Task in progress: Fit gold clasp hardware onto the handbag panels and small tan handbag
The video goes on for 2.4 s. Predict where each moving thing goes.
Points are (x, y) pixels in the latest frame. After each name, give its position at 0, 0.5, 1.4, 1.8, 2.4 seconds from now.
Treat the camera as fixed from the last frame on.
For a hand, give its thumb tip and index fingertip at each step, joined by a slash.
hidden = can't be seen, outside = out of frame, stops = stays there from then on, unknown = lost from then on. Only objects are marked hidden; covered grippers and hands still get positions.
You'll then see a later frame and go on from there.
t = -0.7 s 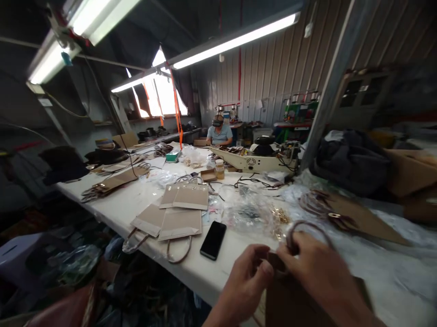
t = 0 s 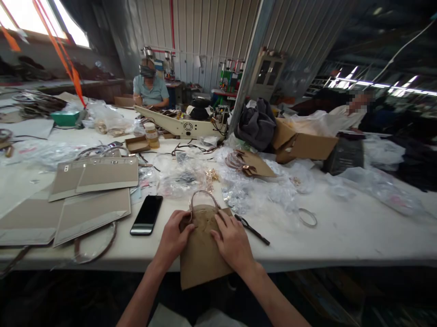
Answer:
tan handbag panel with loop handle: (204, 249) (205, 246) (207, 235) (204, 223) (206, 241)
left hand: (192, 223)/(193, 215) (192, 220)/(186, 224) (188, 218)/(184, 225) (186, 224)/(180, 227) (187, 224)/(182, 212)
right hand: (216, 230)/(214, 215) (216, 218)/(222, 215) (222, 179)/(217, 178) (218, 177)/(216, 183) (218, 180)/(218, 176)

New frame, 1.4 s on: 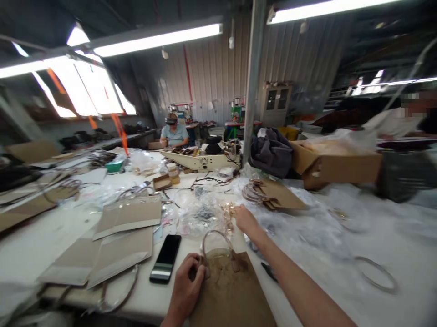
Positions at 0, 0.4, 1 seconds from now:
tan handbag panel with loop handle: (229, 291) (225, 274) (228, 300)
left hand: (206, 265)/(203, 274) (205, 272)/(199, 276) (206, 273)/(200, 256)

